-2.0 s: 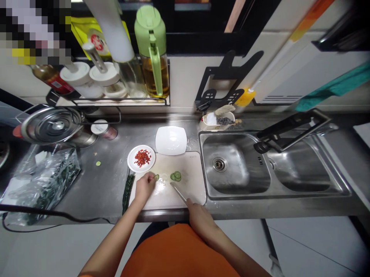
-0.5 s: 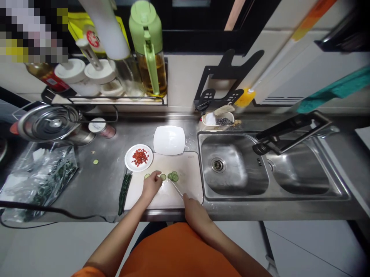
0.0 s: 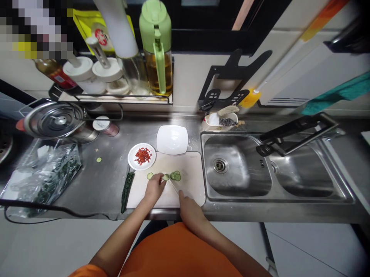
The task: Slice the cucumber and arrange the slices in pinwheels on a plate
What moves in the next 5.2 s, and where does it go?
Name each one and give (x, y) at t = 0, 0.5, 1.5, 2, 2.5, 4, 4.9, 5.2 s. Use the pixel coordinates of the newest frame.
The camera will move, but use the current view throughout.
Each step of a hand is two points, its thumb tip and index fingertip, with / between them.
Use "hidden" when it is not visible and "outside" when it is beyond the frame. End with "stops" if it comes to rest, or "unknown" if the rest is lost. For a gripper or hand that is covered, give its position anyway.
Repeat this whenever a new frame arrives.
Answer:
kitchen knife with black handle: (176, 188) (174, 189) (178, 193) (180, 195) (179, 193) (177, 187) stops
left hand: (163, 180)/(164, 176) (164, 181)/(164, 177) (164, 180)/(164, 176) (164, 176)/(163, 179) (151, 173)/(152, 172) (162, 179)/(163, 174) stops
right hand: (187, 204)/(181, 194) (185, 204)/(179, 196) (191, 215)/(184, 204) (194, 215)/(186, 203) (194, 212)/(186, 201) (190, 204)/(183, 192) (185, 202)/(179, 193) (184, 203)/(178, 194)

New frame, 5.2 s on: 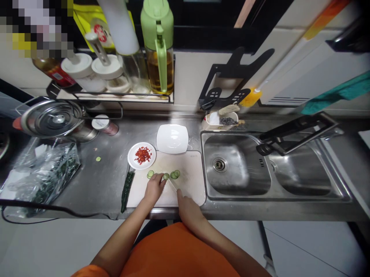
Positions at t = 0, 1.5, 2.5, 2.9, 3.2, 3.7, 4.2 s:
left hand: (164, 179)/(165, 174) (160, 172)/(161, 169) (163, 176)/(163, 176) (162, 179)/(164, 174) stops
right hand: (185, 203)/(178, 193) (193, 212)/(186, 201) (192, 208)/(185, 196) (191, 203)/(184, 196) (186, 203)/(180, 194) (183, 201)/(177, 193) (181, 200)/(177, 194)

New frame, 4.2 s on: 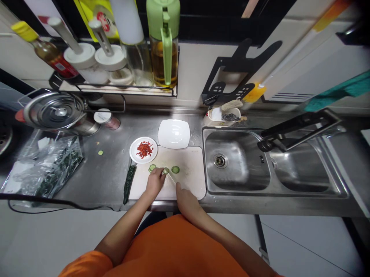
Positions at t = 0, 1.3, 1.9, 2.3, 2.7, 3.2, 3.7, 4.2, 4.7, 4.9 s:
kitchen knife with black handle: (173, 180) (179, 187) (179, 187) (180, 187) (179, 186) (179, 183) (174, 178) (173, 178) (174, 179) (177, 184)
cucumber slice: (166, 171) (154, 167) hidden hidden hidden hidden hidden hidden hidden hidden
cucumber slice: hidden hidden hidden hidden (173, 169) (165, 169) stops
left hand: (164, 173)/(165, 169) (152, 168)/(154, 166) (172, 171)/(174, 169) (173, 171)/(175, 170) (171, 169)/(170, 170) (162, 172)/(164, 169) stops
right hand: (182, 194)/(178, 187) (193, 204)/(185, 194) (192, 202)/(185, 195) (193, 202)/(185, 195) (193, 202)/(185, 193) (190, 199)/(184, 189) (182, 194)/(178, 185) (182, 192)/(177, 184) (184, 194)/(178, 188) (189, 201)/(182, 192)

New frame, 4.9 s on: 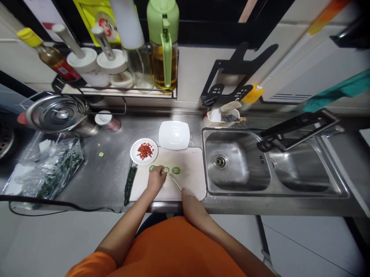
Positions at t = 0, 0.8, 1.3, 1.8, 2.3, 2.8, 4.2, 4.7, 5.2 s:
left hand: (164, 172)/(165, 169) (155, 168)/(156, 167) (173, 171)/(175, 169) (165, 169)/(167, 169) (165, 174)/(168, 169) (166, 173)/(168, 169) (165, 169)/(167, 170) (151, 168)/(152, 167) (173, 171)/(176, 168)
right hand: (190, 201)/(183, 193) (192, 203)/(185, 195) (194, 205)/(187, 196) (194, 203)/(186, 193) (189, 197)/(182, 189) (184, 195)/(180, 187) (193, 202)/(186, 194) stops

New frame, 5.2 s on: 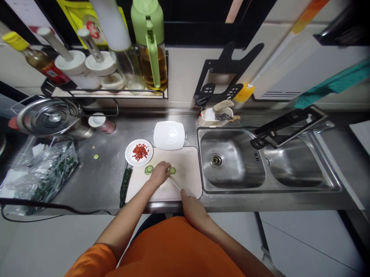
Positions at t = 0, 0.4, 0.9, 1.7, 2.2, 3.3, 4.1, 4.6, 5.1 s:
kitchen knife with black handle: (177, 186) (178, 186) (177, 184) (171, 179) (170, 178) (176, 184) (178, 186) stops
cucumber slice: hidden hidden (164, 170) (165, 170) (165, 170) (150, 169) hidden hidden hidden
left hand: (168, 171)/(171, 168) (168, 171)/(169, 171) (161, 173)/(163, 170) (162, 172)/(164, 169) (162, 172)/(164, 169) (146, 169)/(148, 169) (170, 171)/(172, 169) (168, 170)/(170, 168) (170, 171)/(172, 171)
right hand: (189, 201)/(183, 195) (190, 201)/(184, 195) (189, 199)/(183, 191) (180, 196)/(176, 186) (179, 192)/(174, 187) (189, 200)/(182, 193) stops

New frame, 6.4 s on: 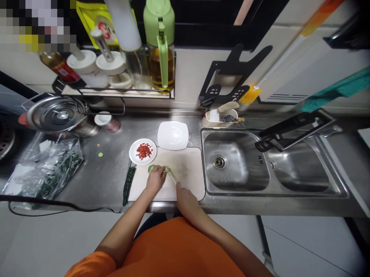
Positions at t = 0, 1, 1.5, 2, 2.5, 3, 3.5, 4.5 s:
kitchen knife with black handle: (174, 178) (173, 178) (176, 182) (179, 185) (180, 185) (193, 175) (199, 168) (198, 177)
cucumber slice: (167, 169) (167, 169) (167, 169) (167, 169) (152, 168) hidden hidden hidden
left hand: (164, 172)/(167, 167) (165, 171)/(167, 168) (165, 171)/(167, 167) (164, 168)/(164, 170) (149, 167)/(150, 168) (149, 168)/(150, 166) (153, 160)/(154, 157) (159, 139)/(159, 139)
right hand: (183, 194)/(178, 187) (182, 192)/(177, 187) (187, 197)/(180, 192) (191, 201)/(184, 195) (192, 200)/(185, 193) (197, 193)/(193, 182) (200, 185)/(197, 174) (191, 145)/(188, 142)

